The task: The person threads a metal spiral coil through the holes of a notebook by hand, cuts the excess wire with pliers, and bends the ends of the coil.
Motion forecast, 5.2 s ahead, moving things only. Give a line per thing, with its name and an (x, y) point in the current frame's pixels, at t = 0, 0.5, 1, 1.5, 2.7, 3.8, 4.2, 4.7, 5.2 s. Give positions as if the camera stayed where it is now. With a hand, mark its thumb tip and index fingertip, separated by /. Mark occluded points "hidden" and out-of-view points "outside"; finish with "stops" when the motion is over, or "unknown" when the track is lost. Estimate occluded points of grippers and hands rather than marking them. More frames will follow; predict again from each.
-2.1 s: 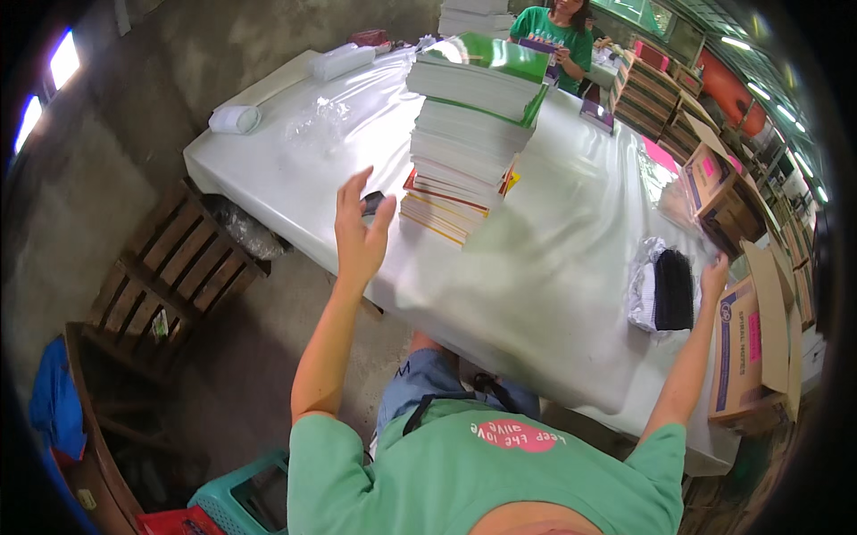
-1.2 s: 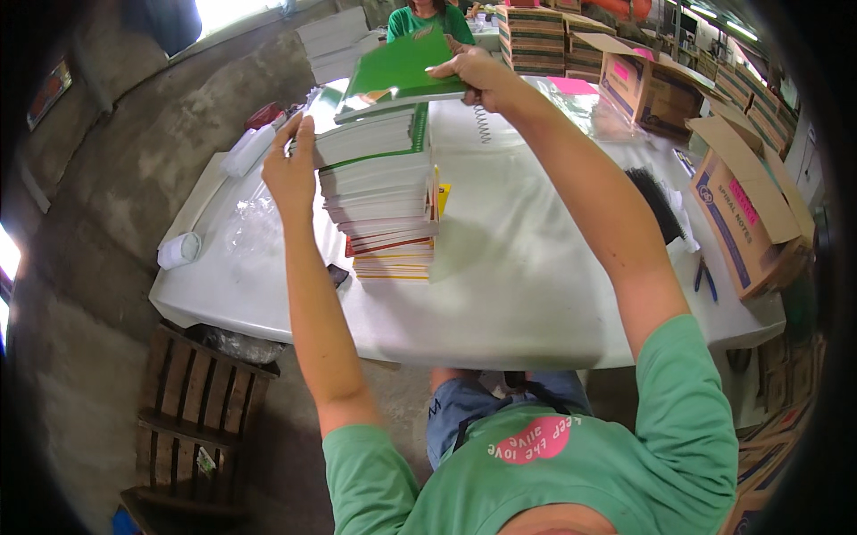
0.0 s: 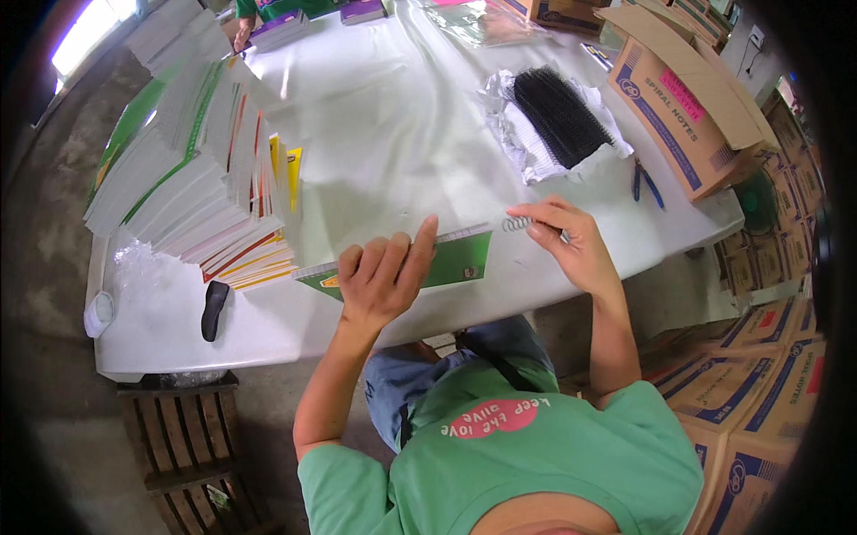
green notebook with hand logo: (402, 261) (401, 268) (406, 257) (398, 259) (388, 258) (375, 250) (379, 252) (411, 253) (395, 271)
black metal spiral coil: (528, 225) (508, 219) (499, 216) (517, 226) (493, 219) (485, 229) (485, 219) (497, 232) (510, 249)
left hand: (420, 246)/(427, 221) (438, 254)/(433, 231) (431, 241)/(430, 219) (412, 248)/(410, 223) (426, 253)/(424, 225) (422, 235)/(414, 211) (448, 231)/(417, 229) (449, 247)/(430, 236) (467, 267)/(452, 253)
right hand: (529, 229)/(513, 210) (509, 224)/(498, 213) (499, 218)/(482, 184) (553, 232)/(568, 205) (492, 228)/(476, 216) (492, 243)/(477, 230) (494, 231)/(480, 220) (494, 253)/(491, 229) (511, 256)/(512, 241)

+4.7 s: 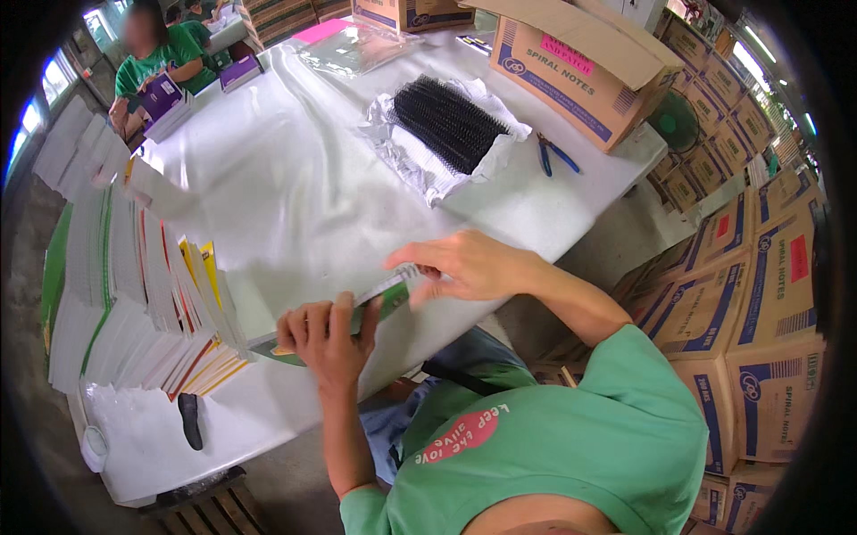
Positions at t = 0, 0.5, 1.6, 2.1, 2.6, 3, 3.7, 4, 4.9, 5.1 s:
green notebook with hand logo: (337, 321) (335, 339) (325, 522) (337, 397) (376, 337) (348, 343) (333, 344) (354, 328) (380, 324) (379, 320)
black metal spiral coil: (412, 272) (431, 283) (363, 498) (425, 404) (477, 308) (464, 311) (427, 333) (406, 304) (413, 302) (411, 279)
black rubber pad: (190, 420) (190, 420) (193, 418) (359, 295) (453, 313) (470, 292) (401, 279) (406, 294) (393, 283) (384, 155)
left hand: (373, 300)/(350, 297) (396, 313)/(375, 308) (329, 518)/(326, 518) (366, 392)/(354, 386) (412, 324)/(366, 335) (414, 326)/(365, 336) (366, 344)/(309, 337) (391, 318)/(332, 329) (372, 321)/(315, 320) (372, 323)/(329, 324)
right hand: (416, 293)/(405, 271) (434, 288)/(429, 276) (200, 406)/(178, 425) (371, 318)/(336, 277) (441, 297)/(428, 301) (437, 292)/(420, 302) (398, 278)/(375, 278) (390, 274)/(376, 293) (371, 300)/(354, 297) (410, 181)/(405, 162)

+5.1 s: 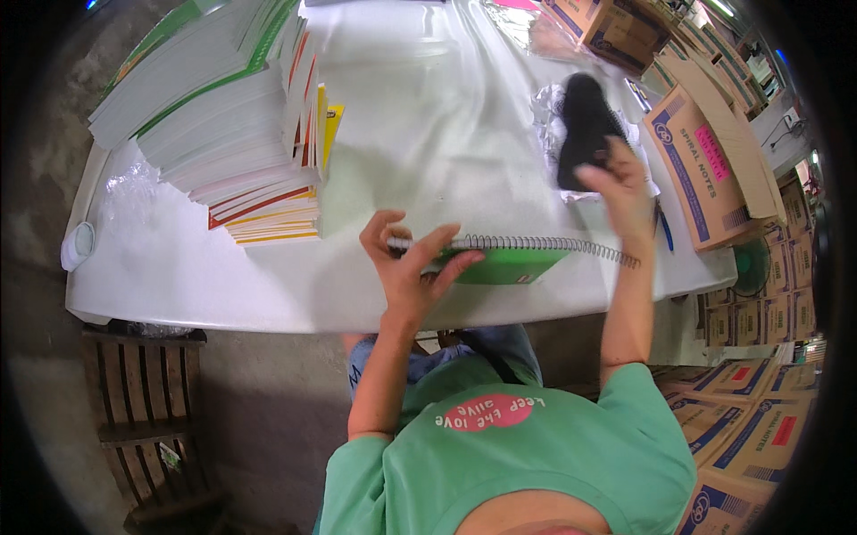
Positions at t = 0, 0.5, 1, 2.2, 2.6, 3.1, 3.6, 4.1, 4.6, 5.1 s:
green notebook with hand logo: (487, 262) (483, 252) (482, 248) (504, 272) (506, 276) (494, 269) (450, 205) (448, 208) (471, 202) (461, 207)
black metal spiral coil: (538, 243) (527, 229) (537, 225) (530, 265) (525, 271) (497, 255) (446, 186) (459, 187) (478, 186) (484, 189)
black rubber pad: (585, 131) (529, 278) (553, 291) (495, 212) (491, 245) (481, 197) (513, 209) stops
blue-handled pliers: (663, 223) (663, 223) (663, 223) (663, 223) (663, 223) (663, 223) (651, 219) (611, 267) (488, 280) (503, 297)
left hand: (475, 262)/(439, 240) (474, 251)/(446, 237) (477, 242)/(446, 226) (482, 261)/(447, 220) (482, 259)/(420, 205) (432, 220)/(413, 209) (393, 243)/(379, 231) (415, 241)/(394, 228) (442, 251)/(435, 241) (448, 258)/(456, 258)
right hand: (583, 165)/(583, 148) (513, 293)/(531, 267) (539, 313)/(560, 278) (496, 227)/(484, 216) (483, 220)/(469, 207) (510, 211)/(492, 189) (635, 216)/(664, 223) (612, 270)/(592, 261) (486, 295)/(499, 249) (491, 321)/(488, 299)

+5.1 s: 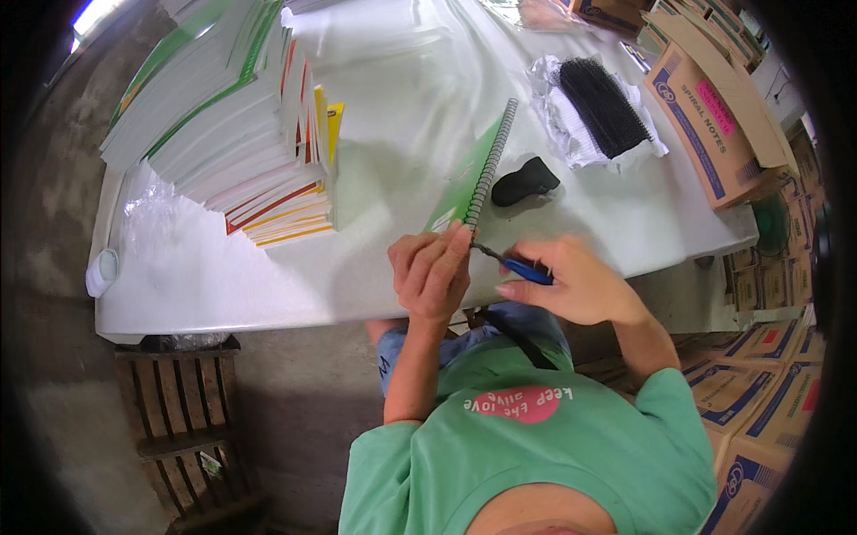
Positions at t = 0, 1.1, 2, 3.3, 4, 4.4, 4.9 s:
green notebook with hand logo: (471, 185) (259, 305) (257, 309) (255, 301) (248, 248) stops
green notebook with hand logo: (161, 56) hidden (186, 67) outside outside (385, 144) (382, 227)
black metal spiral coil: (491, 163) (226, 297) (221, 306) (221, 305) (218, 256) stops
blue-handled pliers: (517, 266) (592, 248) stops
tall stack of unbound notebooks: (230, 131) (230, 131) (247, 133) (393, 74) stops
left hand: (461, 234)/(466, 231) (219, 341)/(210, 347) (251, 180)/(278, 178) (287, 293)/(255, 274) (283, 217)/(258, 206) (306, 127)/(306, 107) (411, 227)/(431, 205)
right hand: (508, 292)/(504, 271) (451, 211)/(440, 173) (334, 130)/(314, 147) outside outside (463, 235)/(469, 193) (564, 92)/(568, 88)

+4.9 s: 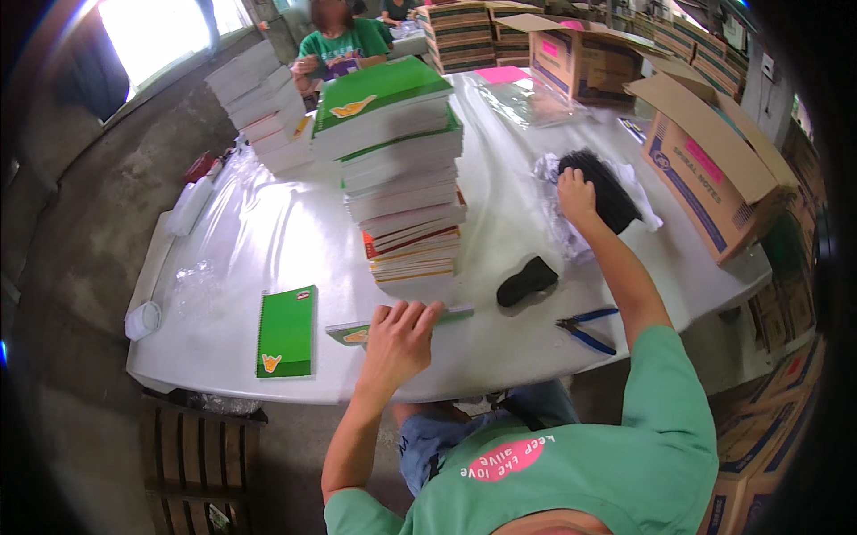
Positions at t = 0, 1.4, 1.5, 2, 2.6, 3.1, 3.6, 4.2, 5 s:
green notebook with hand logo: (399, 325) (426, 334) (426, 333) (425, 334) (433, 335) (441, 344) stops
black metal spiral coil: hidden (511, 309) (514, 304) (520, 302) (525, 303) (530, 322) (541, 319) (539, 321) (551, 340)
black rubber pad: (526, 282) (526, 282) (526, 282) (526, 282) (526, 282) (526, 282) (526, 282) (526, 282) (588, 286)
left hand: (422, 326)/(437, 307) (474, 327)/(464, 304) (476, 322)/(464, 303) (472, 321)/(468, 300) (401, 340)/(337, 327) (424, 352)/(379, 329) (484, 336)/(468, 324) (484, 336)/(470, 324) (502, 343)/(465, 343)
right hand: (562, 187)/(566, 182) (509, 314)/(491, 303) (510, 309)/(494, 299) (509, 316)/(497, 304) (503, 317)/(503, 306) (517, 330)/(516, 317) (539, 326)/(530, 308) (532, 329)/(524, 318) (565, 305)/(539, 303)

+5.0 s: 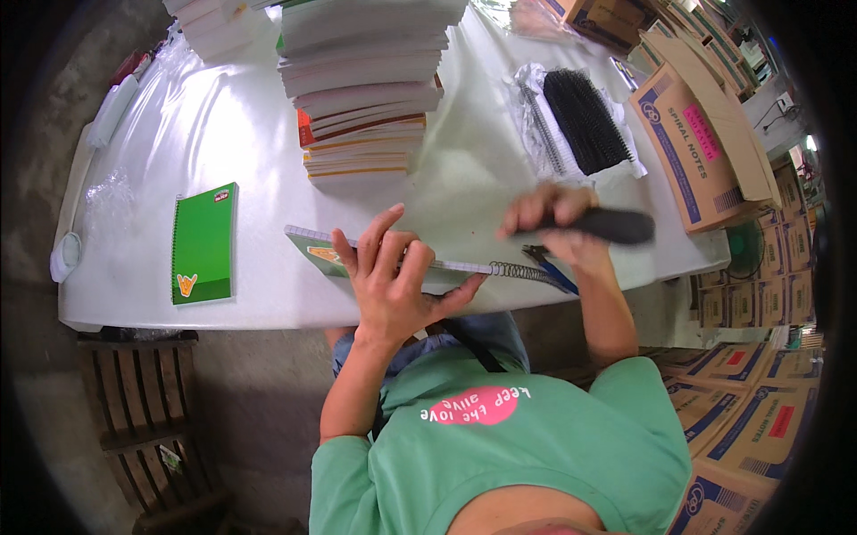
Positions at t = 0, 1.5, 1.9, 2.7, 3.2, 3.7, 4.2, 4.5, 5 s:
green notebook with hand logo: (388, 262) (381, 253) (375, 259) (367, 270) (389, 265) (374, 257) (379, 262) (374, 264) (389, 263)
black metal spiral coil: (533, 274) (546, 232) (540, 210) (533, 198) (540, 269) (515, 284) (527, 280) (509, 279) (488, 270)
black rubber pad: (600, 225) (482, 149) (482, 149) (482, 149) (482, 149) (477, 147) (502, 255) (455, 271) (396, 238)
blue-handled pliers: (549, 267) (556, 261) (638, 258) (515, 256) (581, 192) (547, 205) stops
left hand: (470, 268)/(426, 263) (474, 246)/(466, 228) (470, 231)/(456, 218) (468, 238)/(467, 218) (457, 273)/(423, 260) (442, 274)/(417, 241) (463, 269)/(416, 264) (465, 275)/(412, 267) (437, 266)/(376, 223)
right hand: (561, 238)/(530, 229) (553, 280)/(570, 243) (608, 266)/(619, 235) (521, 280)/(522, 226) (566, 200)/(584, 178) (500, 148)/(470, 139) (505, 256)/(472, 250) (494, 248)/(470, 236) (473, 220)/(446, 208)

